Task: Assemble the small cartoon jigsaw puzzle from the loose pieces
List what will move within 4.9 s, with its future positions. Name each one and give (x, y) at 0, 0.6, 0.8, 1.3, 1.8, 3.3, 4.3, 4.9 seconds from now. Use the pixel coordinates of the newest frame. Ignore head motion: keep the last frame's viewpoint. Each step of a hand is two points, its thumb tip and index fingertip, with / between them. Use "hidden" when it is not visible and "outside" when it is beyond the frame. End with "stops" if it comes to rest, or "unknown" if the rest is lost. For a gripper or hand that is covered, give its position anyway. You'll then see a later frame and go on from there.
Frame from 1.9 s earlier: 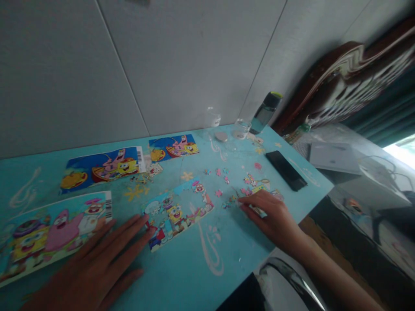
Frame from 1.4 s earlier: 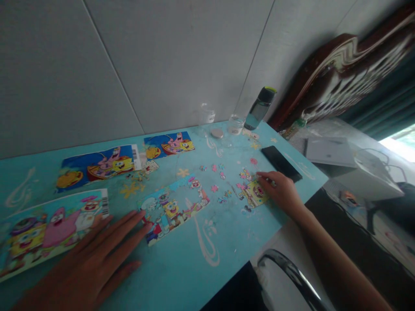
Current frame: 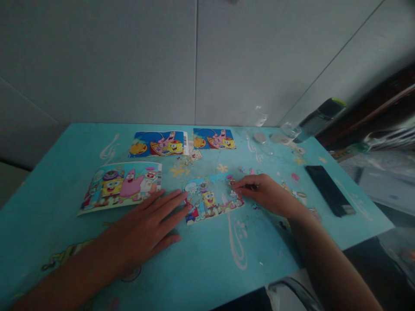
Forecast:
right hand: (237, 190)/(231, 190) (238, 193)/(232, 191) (241, 190)/(229, 187) (238, 192)/(230, 185) (232, 196)/(228, 192) (249, 180)/(242, 175) (261, 183)/(260, 180) (259, 181)/(259, 180)

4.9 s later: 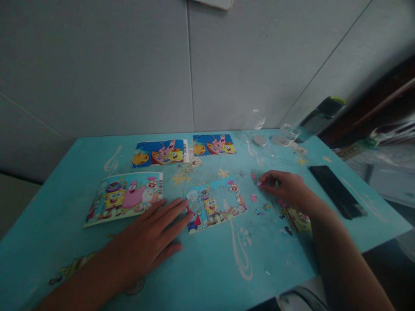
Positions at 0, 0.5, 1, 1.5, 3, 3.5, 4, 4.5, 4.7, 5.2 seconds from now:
pink puzzle piece: (258, 183) (221, 190) (220, 189) (220, 189) (279, 165) (285, 164) (282, 166) (262, 185) stops
right hand: (261, 185)/(261, 185) (223, 190)/(222, 191) (226, 193)/(221, 192) (226, 196)/(219, 193) (280, 165)/(280, 161) (290, 162)/(288, 160) (286, 165)/(284, 163) (266, 183)/(263, 183) stops

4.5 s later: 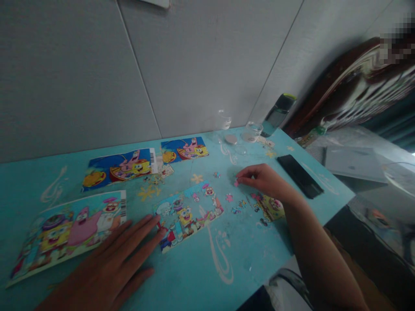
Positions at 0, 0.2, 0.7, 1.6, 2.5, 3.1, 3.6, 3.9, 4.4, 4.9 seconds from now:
pink puzzle piece: (229, 198) (229, 198) (229, 198) (229, 198) (226, 194) (220, 195) (221, 193) (205, 201) (201, 203) (200, 203)
right hand: (239, 181)/(237, 181) (239, 181)/(236, 181) (239, 181)/(238, 183) (232, 200)/(229, 196) (229, 193)/(225, 192) (219, 194)/(218, 196) (220, 193)/(219, 195) (209, 199)/(208, 200) (205, 201)/(202, 202) (204, 208)/(199, 208)

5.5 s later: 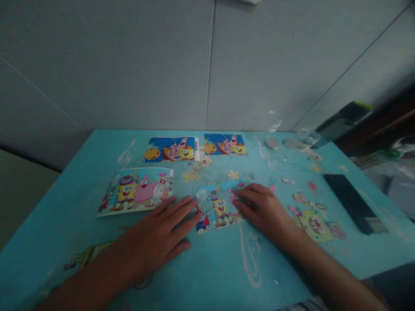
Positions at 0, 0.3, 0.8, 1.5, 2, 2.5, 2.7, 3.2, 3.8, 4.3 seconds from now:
pink puzzle piece: (233, 199) (233, 199) (245, 191) (262, 186) stops
pink and blue puzzle piece: (285, 180) (285, 180) (285, 180) (283, 181) (295, 172) (282, 180) stops
right hand: (237, 202)/(232, 196) (236, 202)/(234, 199) (251, 192)/(250, 193) (285, 182)/(285, 183) (297, 173)/(293, 173) (286, 179)/(283, 179) (284, 178)/(280, 178) (293, 172)/(286, 168) (242, 199)/(228, 191) (233, 198)/(227, 192)

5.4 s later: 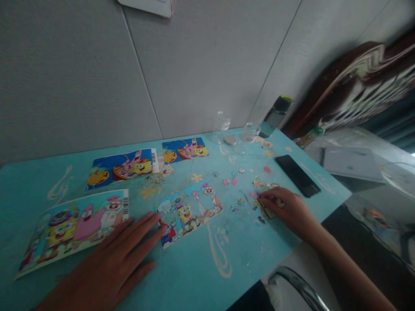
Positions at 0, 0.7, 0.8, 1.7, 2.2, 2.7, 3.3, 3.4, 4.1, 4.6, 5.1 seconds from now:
whitish puzzle piece: hidden hidden hidden (269, 184) (270, 184) (234, 190) (235, 177) (241, 171) (267, 152) (255, 157) (235, 174)
right hand: (263, 200)/(261, 199) (267, 200)/(261, 194) (266, 200)/(261, 194) (273, 187)/(269, 184) (271, 188)/(272, 185) (236, 191)/(234, 191) (236, 177)/(235, 178) (243, 170)/(243, 170) (270, 151)/(270, 150) (257, 156)/(257, 155) (238, 174)/(236, 175)

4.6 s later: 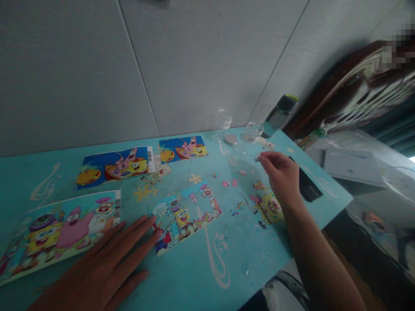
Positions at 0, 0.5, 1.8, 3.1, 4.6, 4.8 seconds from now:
whitish puzzle piece: (257, 159) (235, 175) (229, 193) hidden hidden hidden
blue multicolored puzzle piece: (241, 205) (241, 205) (238, 205) (195, 220) (193, 216) (193, 216)
right hand: (260, 158)/(259, 157) (238, 176)/(237, 177) (240, 208)/(240, 206) (197, 220)/(198, 216) (198, 217)/(189, 218) (198, 217)/(189, 217)

